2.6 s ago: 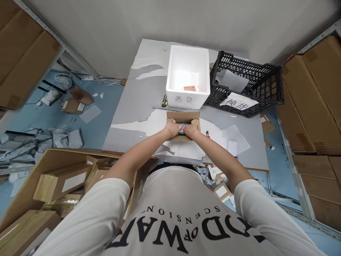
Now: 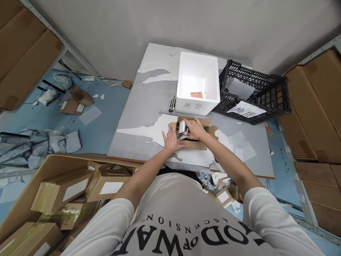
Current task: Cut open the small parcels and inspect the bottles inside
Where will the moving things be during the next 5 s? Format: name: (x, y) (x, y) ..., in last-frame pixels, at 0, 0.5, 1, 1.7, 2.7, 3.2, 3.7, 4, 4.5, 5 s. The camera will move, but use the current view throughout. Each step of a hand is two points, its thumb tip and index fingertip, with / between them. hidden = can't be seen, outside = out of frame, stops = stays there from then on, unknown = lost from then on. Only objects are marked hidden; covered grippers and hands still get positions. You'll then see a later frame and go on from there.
small taped cardboard parcel: (193, 134) (189, 133) (186, 119) (192, 121) stops
green and white bottle box: (184, 129) (200, 122) (215, 141) (207, 144) (207, 147) (207, 146) (206, 145) (208, 144) (210, 144) (228, 152)
pink bottle with steel cap: hidden hidden hidden hidden (204, 145) (203, 144) (203, 143) (208, 142) (232, 128) (219, 129)
left hand: (186, 146)/(175, 126) (184, 143)/(184, 139) (178, 129)/(178, 127) (208, 151)/(204, 135) (204, 154)/(204, 138) (203, 152)/(204, 134) (203, 149)/(203, 136) (204, 150)/(204, 135) (203, 151)/(205, 132) (218, 153)/(205, 130)
right hand: (186, 135)/(183, 121) (200, 123)/(209, 111) (211, 143)/(222, 136) (199, 147)/(209, 138) (206, 154)/(211, 142) (209, 147)/(203, 141) (206, 145)/(198, 139) (215, 146)/(208, 139) (241, 126)/(236, 106) (226, 111)/(226, 109)

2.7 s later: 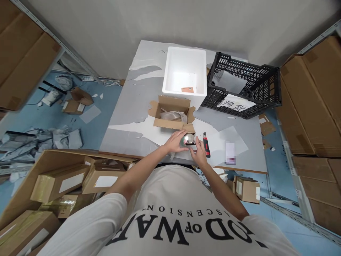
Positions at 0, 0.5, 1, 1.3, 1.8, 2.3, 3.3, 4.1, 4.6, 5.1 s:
pink bottle with steel cap: (189, 139) (188, 139) (188, 137) (190, 135) (201, 119) (194, 121) (191, 130) (193, 132) (195, 136) (204, 121)
left hand: (188, 148)/(189, 132) (188, 146)/(189, 129) (188, 144)/(188, 131) (190, 144)/(190, 129) (189, 145)/(190, 126) (193, 145)/(182, 123) (192, 151)/(183, 136) (193, 152)/(184, 139) (185, 151)/(187, 143) (184, 141)/(180, 131)
right hand: (191, 148)/(196, 136) (194, 141)/(187, 135) (190, 139)/(183, 134) (197, 139)/(190, 132) (208, 116)/(203, 96) (197, 102)/(201, 101) unknown

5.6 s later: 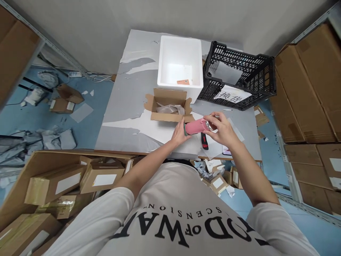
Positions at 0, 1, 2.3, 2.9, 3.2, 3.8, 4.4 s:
green and white bottle box: (186, 130) (183, 131) (188, 128) (189, 130) (189, 130) (242, 51) (215, 67)
pink bottle with steel cap: (198, 127) (186, 131) (189, 130) hidden hidden hidden hidden
left hand: (192, 137)/(184, 118) (190, 139)/(184, 121) (190, 140)/(182, 120) (190, 140)/(187, 123) (189, 141)/(187, 124) (182, 136)/(179, 121) (175, 128)/(172, 119)
right hand: (205, 131)/(204, 118) (186, 139)/(184, 128) (194, 124)/(191, 122) (190, 137)/(189, 133) (191, 140)/(190, 133) (252, 58)/(258, 54) (213, 73)/(221, 69)

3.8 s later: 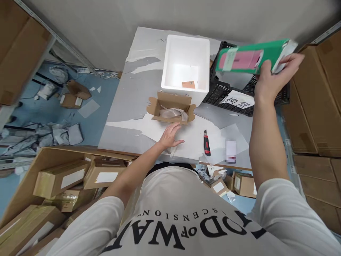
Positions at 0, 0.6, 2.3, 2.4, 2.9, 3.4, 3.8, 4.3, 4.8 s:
small taped cardboard parcel: (172, 110) (172, 110) (172, 118) (173, 122) (184, 135) (183, 132) stops
green and white bottle box: (255, 58) (223, 72) (225, 83) stops
red and black utility knife: (207, 144) (207, 144) (207, 144) (207, 144) (205, 141) (204, 139) (209, 136) (175, 129) (175, 129)
left hand: (184, 142)/(182, 127) (177, 134)/(174, 124) (159, 138)/(158, 128) (158, 141)/(156, 129) (169, 133)/(167, 126) (179, 144)/(184, 138) stops
right hand: (266, 66)/(273, 62) (221, 78)/(230, 73) (186, 136)/(187, 126) (187, 140)/(190, 129) (200, 138)/(200, 134) (205, 137)/(204, 136) (209, 141)/(213, 136) (185, 134)/(176, 128) (188, 132)/(177, 129)

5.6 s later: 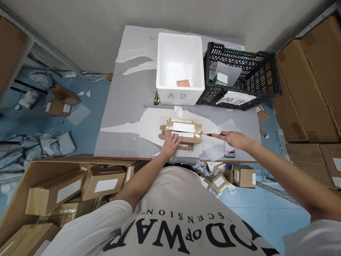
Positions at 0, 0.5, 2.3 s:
small taped cardboard parcel: (182, 132) (181, 132) (210, 179)
red and black utility knife: (214, 135) (217, 133) (206, 141)
left hand: (176, 146)/(181, 137) (176, 147)/(181, 138) (210, 159)/(210, 149)
right hand: (229, 138)/(211, 134) (218, 142)/(220, 134) (245, 168)/(249, 162)

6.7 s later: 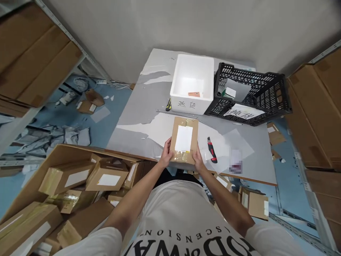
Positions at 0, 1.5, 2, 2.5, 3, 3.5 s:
left hand: (171, 152)/(171, 138) (173, 117)/(176, 121) (162, 137)/(163, 133) (166, 149)/(164, 140) (167, 147)/(167, 143) (165, 139)/(166, 137)

